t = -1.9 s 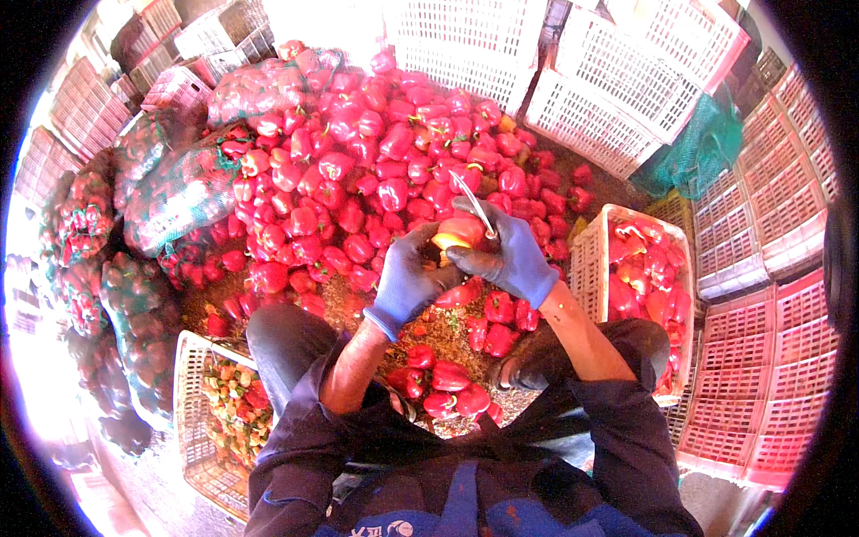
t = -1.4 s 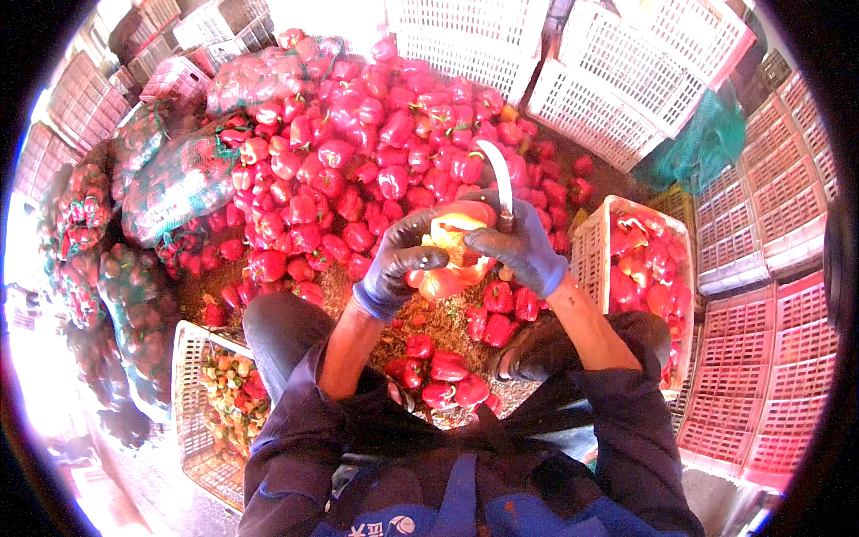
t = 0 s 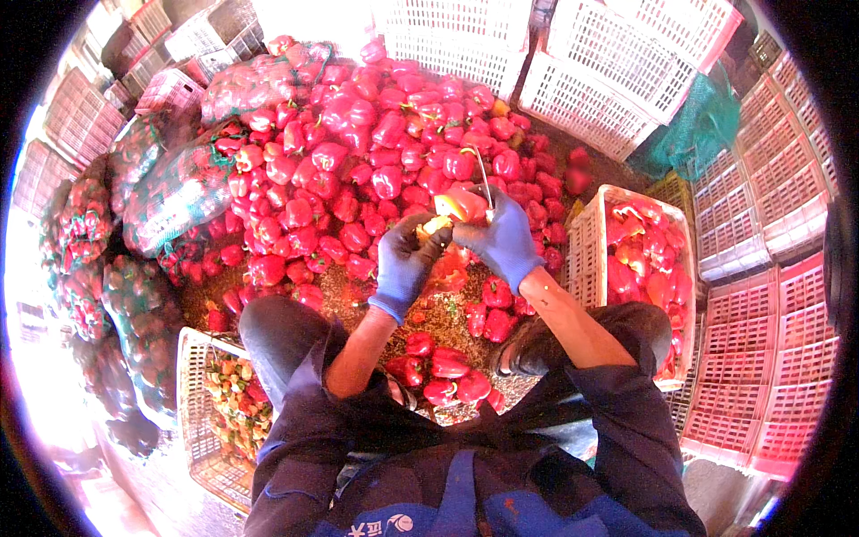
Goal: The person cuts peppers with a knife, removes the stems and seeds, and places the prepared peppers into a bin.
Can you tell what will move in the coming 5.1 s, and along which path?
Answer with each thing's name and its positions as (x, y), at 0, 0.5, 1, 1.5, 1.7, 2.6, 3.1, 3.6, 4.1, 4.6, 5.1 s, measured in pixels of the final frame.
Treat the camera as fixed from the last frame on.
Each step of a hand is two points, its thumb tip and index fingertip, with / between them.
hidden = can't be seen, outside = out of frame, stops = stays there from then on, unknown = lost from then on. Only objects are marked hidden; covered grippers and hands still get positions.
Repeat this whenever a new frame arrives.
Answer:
curved knife with wooden handle: (485, 181) (576, 142) (722, 256) (503, 200) (473, 217) (473, 233) (452, 238) (505, 206) (529, 196) (526, 190) (553, 199)
red-orange bell pepper: (460, 208) (531, 168) hidden hidden hidden hidden hidden hidden hidden hidden hidden
pale pepper core with stem: (434, 228) (398, 209) (427, 211) (432, 254) (413, 263) (414, 268) (419, 274) (302, 276) (234, 389) hidden hidden
left hand: (441, 229)/(435, 215) (369, 203)/(398, 195) (398, 215)/(430, 189) (436, 286)/(430, 215) (430, 285)/(418, 222) (421, 283)/(415, 245) (424, 276)/(422, 253) (309, 282)/(298, 252) (239, 389)/(225, 381) (271, 395)/(250, 383) (279, 462)/(264, 452)
right hand: (454, 225)/(466, 194) (532, 172)/(538, 149) (705, 260)/(720, 250) (462, 243)/(459, 228) (439, 253)/(439, 242) (437, 266)/(436, 259) (442, 275)/(441, 262) (468, 224)/(469, 213) (493, 210)/(496, 196) (496, 204)/(500, 192) (536, 196)/(532, 190)

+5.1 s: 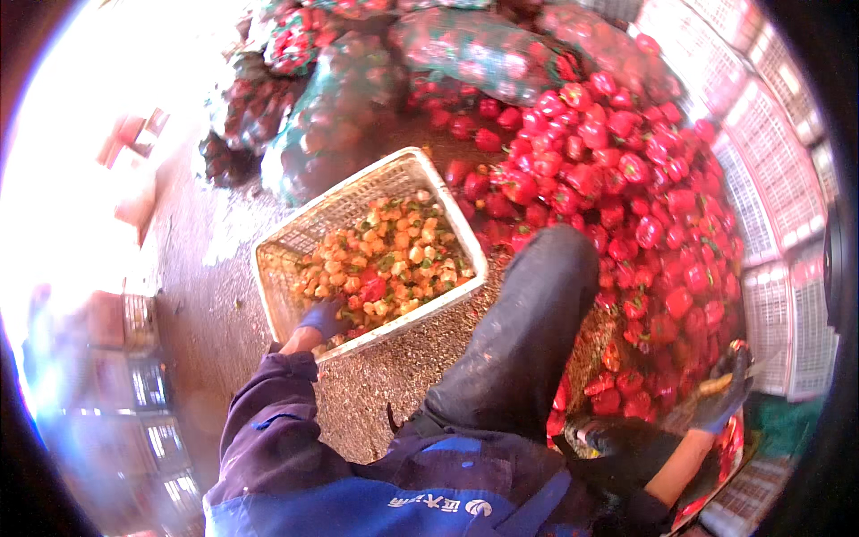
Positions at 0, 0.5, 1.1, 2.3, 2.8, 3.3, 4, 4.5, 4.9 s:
curved knife with wooden handle: (745, 373) (689, 321) hidden (766, 460) (783, 433) (800, 399) (751, 332) (743, 317) (723, 302)
white basket of pepper cores: (370, 258) (385, 258) (358, 270) (365, 260) (438, 265) stops
small orange-red pepper piece: (611, 354) (611, 354) hidden (767, 440) hidden hidden hidden hidden hidden
red bell pepper: hidden hidden hidden (581, 332) (581, 332) (581, 332) (626, 300) (729, 309) (722, 286)
left hand: (353, 320)/(347, 299) (438, 271)/(446, 268) (471, 305)/(458, 295) (432, 299)/(433, 293) (497, 154)/(503, 145) (621, 319)/(618, 290) (615, 286)/(619, 287) (718, 296)/(722, 282) (707, 286)/(708, 261)
right hand: (742, 361)/(741, 355) (670, 335)/(676, 334) (599, 313)/(605, 300) (746, 461)/(756, 458) (672, 521)/(681, 517) (785, 397)/(790, 387) (734, 341)/(736, 337) (725, 325)/(728, 315) (711, 318)/(731, 299)

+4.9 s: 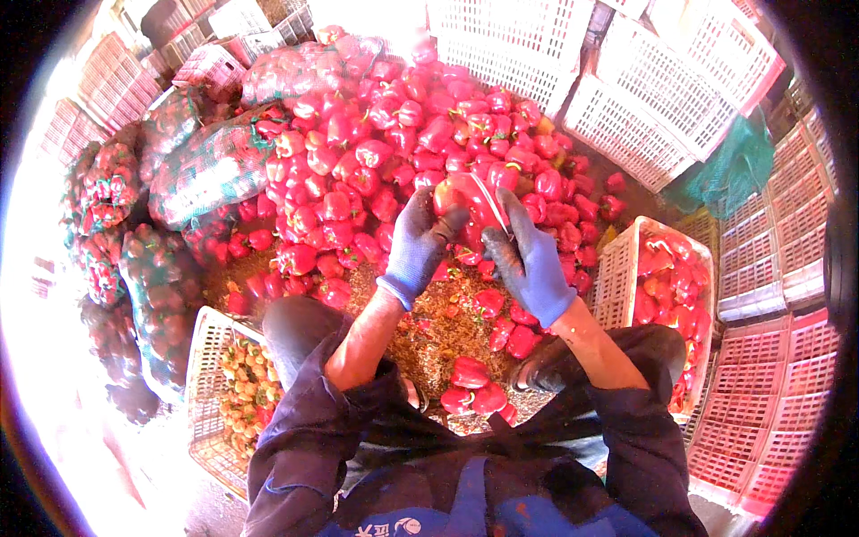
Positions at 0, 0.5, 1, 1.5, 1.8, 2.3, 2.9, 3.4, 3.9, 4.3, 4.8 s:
curved knife with wooden handle: (493, 208) (481, 216) (502, 216) (512, 213) (528, 203) (540, 197) (535, 200) (551, 196) (530, 201) (571, 193) (625, 194)
red bell pepper: (464, 204) (465, 217) (417, 195) (469, 247) (474, 246) (492, 229) (489, 226) (494, 224) (489, 230) (501, 216) (554, 193)
left hand: (464, 211)/(453, 185) (464, 220)/(451, 208) (398, 189)/(398, 186) (458, 237)/(462, 222) (446, 223)/(462, 214) (489, 246)/(479, 217) (459, 226)/(464, 219) (467, 239)/(443, 194) (454, 224)/(440, 205) (459, 222)/(456, 210) (402, 194)/(404, 189)
right hand: (488, 237)/(505, 193) (478, 241)/(500, 193) (485, 245)/(497, 218) (473, 253)/(477, 233) (487, 241)/(480, 233) (496, 231)/(504, 227) (506, 222)/(504, 221) (513, 217)/(522, 225) (498, 229)/(519, 235) (538, 216)/(553, 225) (596, 196)/(604, 192)

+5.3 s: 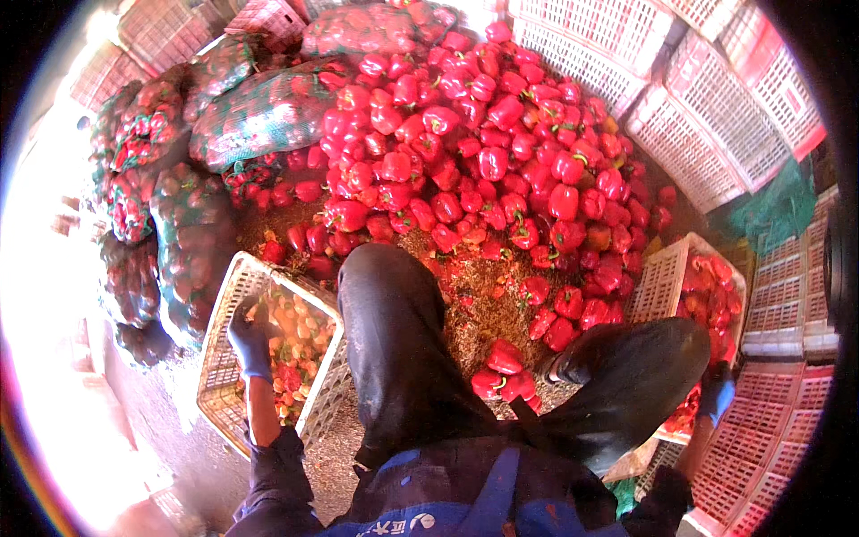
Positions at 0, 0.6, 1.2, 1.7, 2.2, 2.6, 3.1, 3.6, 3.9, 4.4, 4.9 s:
curved knife with wooden handle: hidden hidden hidden (751, 188) (580, 158) (581, 158) (554, 180) (629, 160) (600, 173) (643, 171) (629, 168)
red bell pepper: hidden (384, 171) (447, 157) (519, 140) (496, 139) (515, 146) (519, 148) (538, 177) (560, 208) (566, 200) (564, 197)
left hand: (264, 301)/(257, 294) (395, 176)/(373, 161) (444, 169)/(431, 138) (542, 169)/(501, 106) (518, 149)/(485, 116) (543, 168)/(497, 117) (530, 142)/(507, 122) (545, 168)/(540, 155) (571, 208)/(569, 186) (550, 180)/(554, 196) (551, 210)/(545, 188)
right hand: (722, 363)/(730, 356) (685, 376)/(690, 367) (701, 370)/(703, 362) (731, 208)/(728, 173) (582, 207)/(584, 192) (586, 214)/(600, 193) (563, 228)/(579, 204) (588, 201)/(592, 185) (572, 221)/(577, 184) (601, 207)/(599, 181) (588, 209)/(601, 183)

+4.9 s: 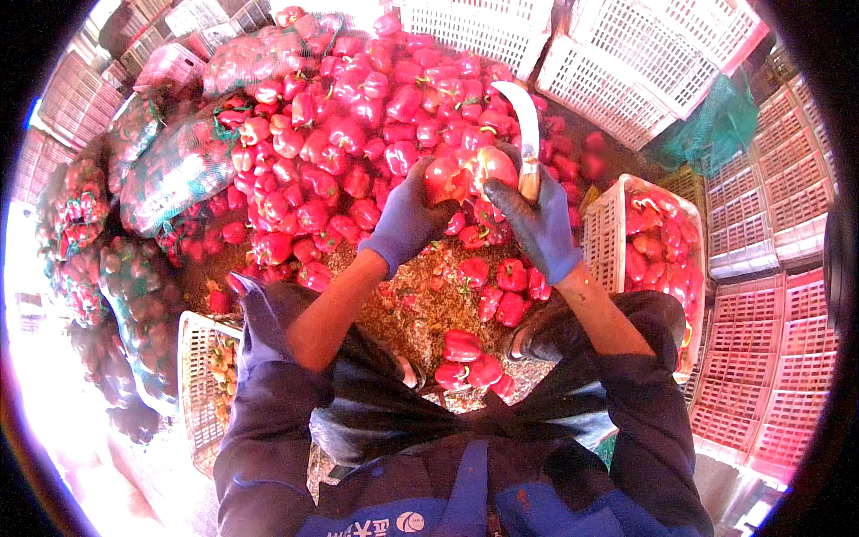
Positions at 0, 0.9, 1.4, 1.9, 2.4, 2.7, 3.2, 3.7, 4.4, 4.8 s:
curved knife with wooden handle: (528, 130) (554, 104) (723, 290) (701, 307) (674, 297) (662, 289) (680, 274) (741, 233) (606, 123) (510, 87)
red bell pepper: (468, 177) (492, 135) (686, 305) (678, 296) hidden hidden hidden hidden hidden hidden
pale pepper core with stem: hidden (385, 151) (364, 138) (370, 149) (377, 156) (406, 153) (207, 268) hidden hidden hidden
red bell pepper: hidden hidden hidden hidden hidden hidden (272, 244) (272, 244) (330, 184) (456, 112)
left hand: (457, 194)/(447, 173) (381, 146)/(382, 135) (364, 131)/(370, 120) (371, 140)/(373, 131) (378, 164)/(389, 138) (403, 143)/(403, 134) (199, 260)/(202, 250) (266, 297)/(254, 279) (325, 193)/(311, 174) (468, 140)/(447, 109)
right hand: (490, 185)/(501, 153) (535, 159)/(554, 133) (699, 312)/(719, 299) (685, 322)/(698, 316) (665, 312)/(674, 309) (655, 307)/(664, 304) (669, 296)/(673, 292) (712, 246)/(712, 235) (585, 129)/(574, 115) (488, 118)/(487, 100)

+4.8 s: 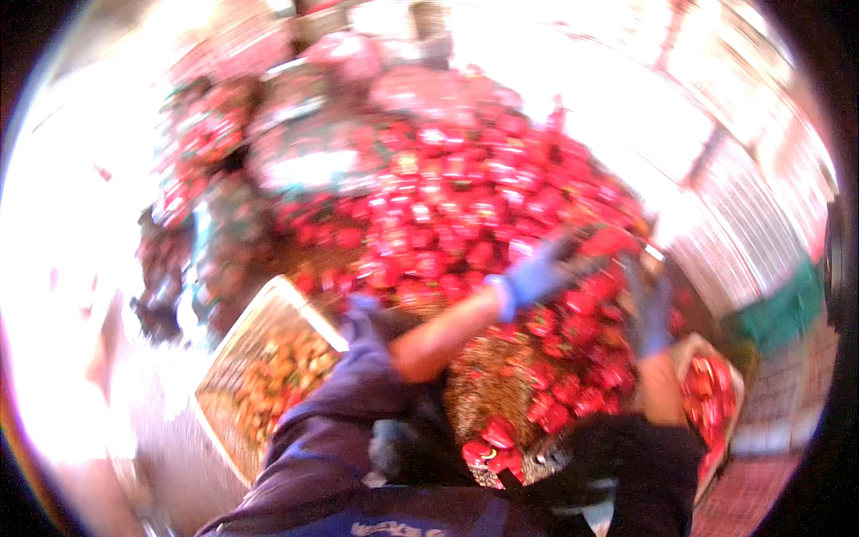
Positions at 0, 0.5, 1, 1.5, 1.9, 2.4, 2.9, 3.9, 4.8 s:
curved knife with wooden handle: (655, 244) (673, 249) (622, 237) (605, 245) (580, 265) (627, 247) (619, 267) (613, 261) (652, 247)
red bell pepper: (607, 244) (614, 262) (578, 228) (579, 239) (555, 215) (576, 261) (580, 302) (578, 287) (604, 290)
left hand: (610, 275)/(602, 239) (620, 281)/(618, 260) (585, 244)/(571, 226) (579, 252)/(569, 231) (552, 222)/(546, 214) (568, 257)/(574, 244) (589, 302)/(595, 288) (576, 291)/(577, 278) (589, 280)/(578, 255)
right hand: (631, 264)/(634, 246) (641, 271)/(647, 246) (623, 275)/(620, 272) (600, 287)/(610, 287) (582, 302)/(595, 301) (595, 290)/(619, 269) (584, 308)/(613, 280) (583, 318)/(611, 269) (623, 293)/(651, 266)

